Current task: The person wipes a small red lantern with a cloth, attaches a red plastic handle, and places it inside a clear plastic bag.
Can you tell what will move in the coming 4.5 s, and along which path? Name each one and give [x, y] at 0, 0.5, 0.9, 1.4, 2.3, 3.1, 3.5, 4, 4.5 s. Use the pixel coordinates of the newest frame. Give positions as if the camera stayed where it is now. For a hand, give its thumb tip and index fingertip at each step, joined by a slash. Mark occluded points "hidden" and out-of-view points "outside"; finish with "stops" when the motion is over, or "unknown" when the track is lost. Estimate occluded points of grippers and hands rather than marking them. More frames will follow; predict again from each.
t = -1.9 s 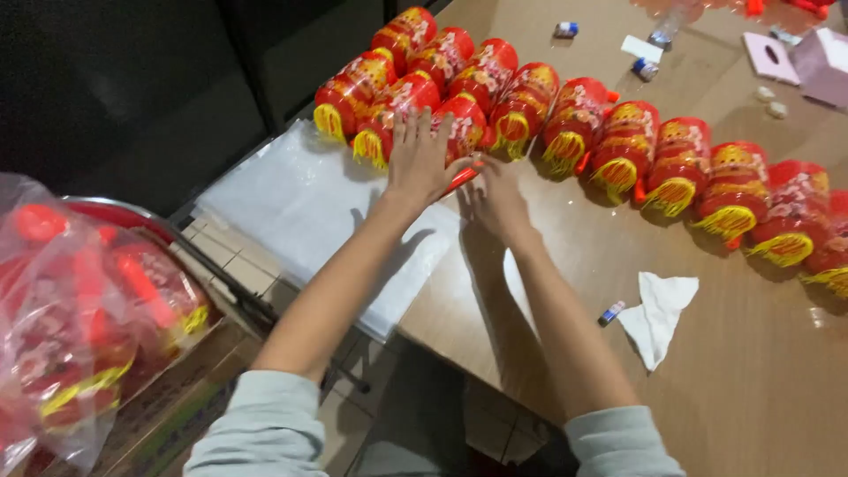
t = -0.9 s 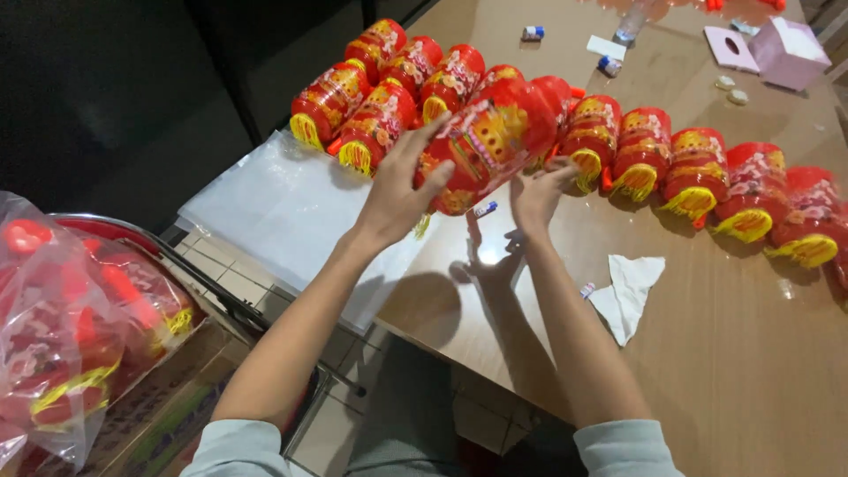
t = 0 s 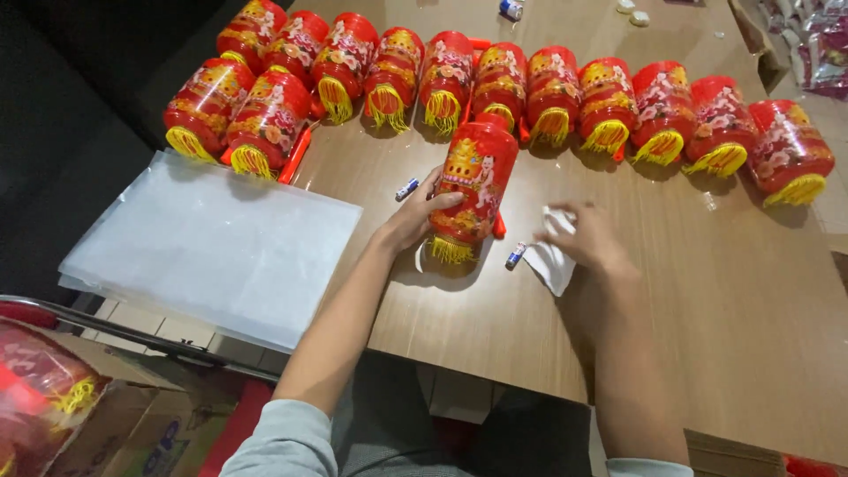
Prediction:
red lantern with yellow tassel and handle: [473, 186] [472, 202] [480, 208] [483, 206] [493, 195] [484, 191] [476, 192] [461, 182] [483, 198]
white wiping cloth: [554, 252] [522, 153] [529, 142] [531, 144] [468, 219] [534, 157] [467, 200] [498, 183] [533, 165]
left hand: [468, 201]/[461, 162] [460, 178]/[482, 176] [464, 179]/[487, 174] [455, 174]/[486, 173] [458, 179]/[489, 185] [450, 174]/[486, 185] [442, 164]/[483, 177] [428, 160]/[468, 166] [454, 168]/[492, 184]
right hand: [541, 237]/[548, 208] [482, 218]/[487, 159] [501, 201]/[492, 160] [531, 192]/[509, 174] [456, 249]/[462, 234] [510, 215]/[530, 150] [466, 239]/[455, 204] [468, 219]/[474, 183] [509, 205]/[544, 147]

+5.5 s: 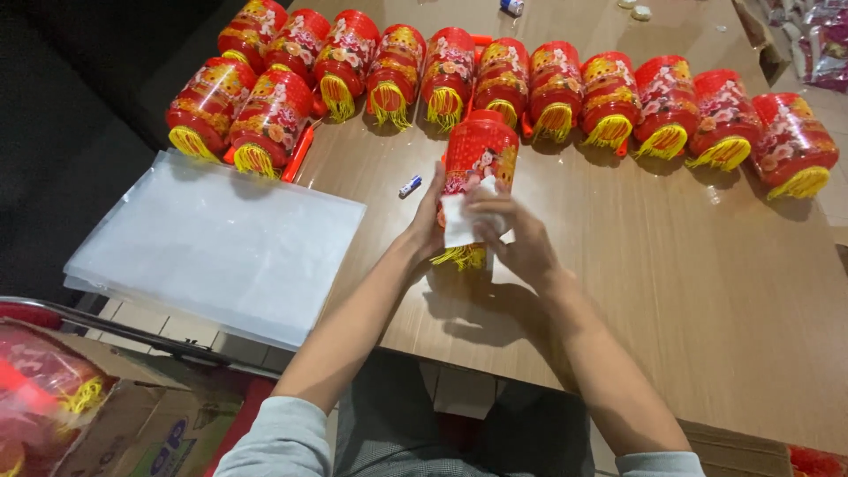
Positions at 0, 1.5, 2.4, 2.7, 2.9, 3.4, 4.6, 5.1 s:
red lantern with yellow tassel and handle: [477, 182] [477, 192] [468, 188] [477, 192] [480, 194] [486, 212] [491, 201] [477, 184]
white wiping cloth: [468, 216] [488, 202] [498, 178] [468, 219] [481, 194] [520, 184] [541, 165] [471, 214]
left hand: [442, 164]/[488, 180] [442, 171]/[481, 183] [432, 164]/[475, 168] [439, 164]/[484, 171] [448, 168]/[489, 177] [464, 173]/[495, 184] [467, 183]/[484, 169] [439, 163]/[490, 177]
right hand: [464, 227]/[462, 207] [474, 242]/[471, 207] [501, 215]/[505, 160] [487, 226]/[466, 206] [503, 211]/[488, 176] [535, 183]/[530, 166] [538, 184]/[525, 178] [462, 235]/[460, 228]

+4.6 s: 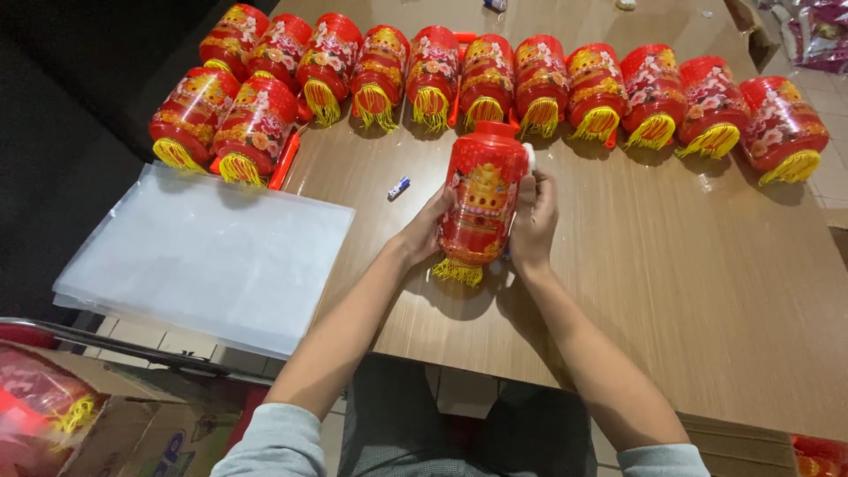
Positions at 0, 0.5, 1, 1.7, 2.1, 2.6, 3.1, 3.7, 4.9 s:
red lantern with yellow tassel and handle: [481, 197] [466, 180] [450, 170] [456, 163] [463, 163] [470, 170] [474, 200] [476, 214] [483, 202]
white wiping cloth: [529, 159] [459, 212] [484, 210] [521, 214] [460, 237] [471, 237] [508, 190] [532, 162] [541, 171]
left hand: [455, 180]/[473, 165] [426, 162]/[480, 173] [407, 158]/[467, 167] [413, 158]/[468, 170] [419, 161]/[471, 171] [430, 166]/[477, 181] [441, 174]/[485, 185] [450, 180]/[484, 189] [468, 218]/[467, 157]
right hand: [526, 178]/[514, 172] [451, 234]/[449, 226] [489, 209]/[491, 194] [505, 208]/[514, 198] [450, 242]/[453, 245] [456, 237]/[454, 230] [514, 180]/[512, 167] [537, 182]/[539, 142] [540, 180]/[549, 153]

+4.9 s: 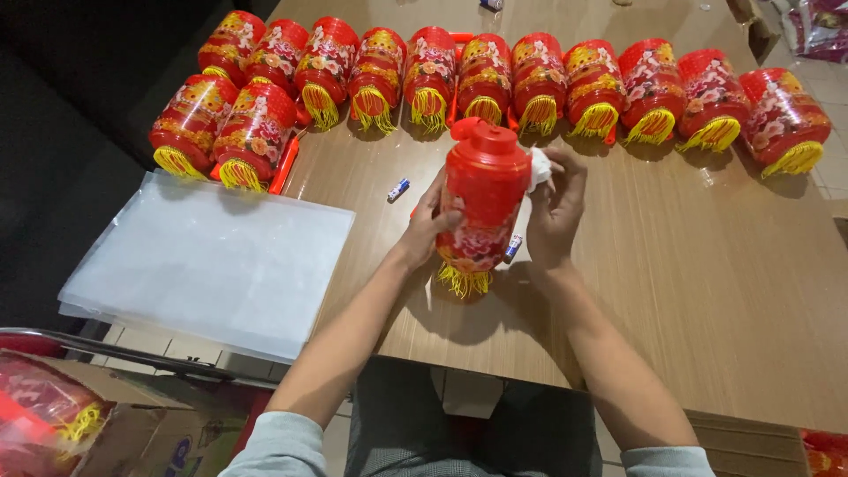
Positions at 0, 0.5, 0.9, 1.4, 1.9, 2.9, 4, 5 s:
red lantern with yellow tassel and handle: [482, 201] [484, 204] [487, 199] [484, 205] [479, 223] [471, 211] [462, 195] [448, 182]
white wiping cloth: [539, 170] [526, 190] [526, 199] [539, 176] [529, 175] [480, 184] [453, 221] [463, 215]
left hand: [467, 218]/[465, 157] [503, 247]/[474, 162] [501, 241]/[466, 158] [482, 235]/[461, 150] [442, 200]/[465, 172] [446, 171]/[475, 178] [422, 171]/[469, 181] [410, 168]/[463, 174]
right hand: [538, 178]/[547, 152] [528, 194]/[517, 177] [519, 208]/[522, 197] [549, 182]/[534, 161] [538, 177]/[523, 160] [483, 215]/[469, 181] [452, 245]/[449, 238] [470, 228]/[471, 214]

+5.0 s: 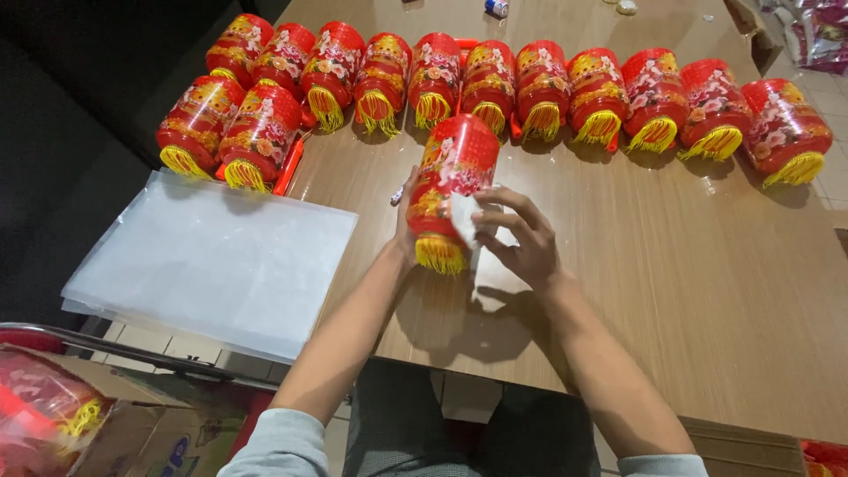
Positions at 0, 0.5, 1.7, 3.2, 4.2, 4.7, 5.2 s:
red lantern with yellow tassel and handle: [452, 186] [469, 218] [457, 235] hidden hidden [461, 192] [455, 194]
white wiping cloth: [466, 219] [536, 167] [530, 187] [515, 151] [548, 173] [456, 213] [456, 190]
left hand: [414, 171]/[467, 178] [413, 174]/[465, 181] [351, 222]/[401, 227] unknown
right hand: [473, 231]/[475, 218] [547, 183]/[536, 159] [537, 191]/[516, 205] [502, 183]/[511, 150] [536, 163]/[553, 157] [452, 246]/[446, 237] [467, 239]/[451, 213]

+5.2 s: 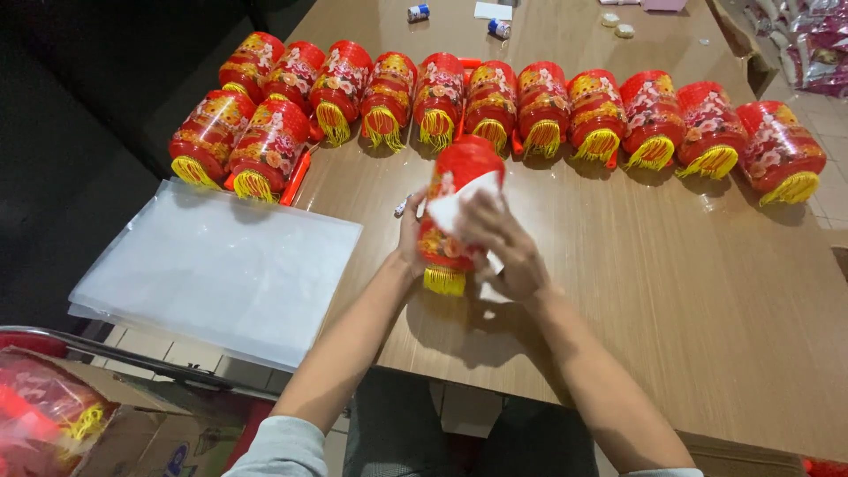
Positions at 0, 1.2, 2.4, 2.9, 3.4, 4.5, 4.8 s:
white wiping cloth: [461, 204] [513, 166] [498, 168] [451, 218] [470, 204] [479, 214] [447, 234]
right hand: [472, 253]/[456, 226] [511, 235]/[511, 169] [494, 237]/[486, 182] [465, 286]/[437, 248] [474, 270]/[448, 233] [485, 223]/[480, 205] [448, 253]/[437, 244]

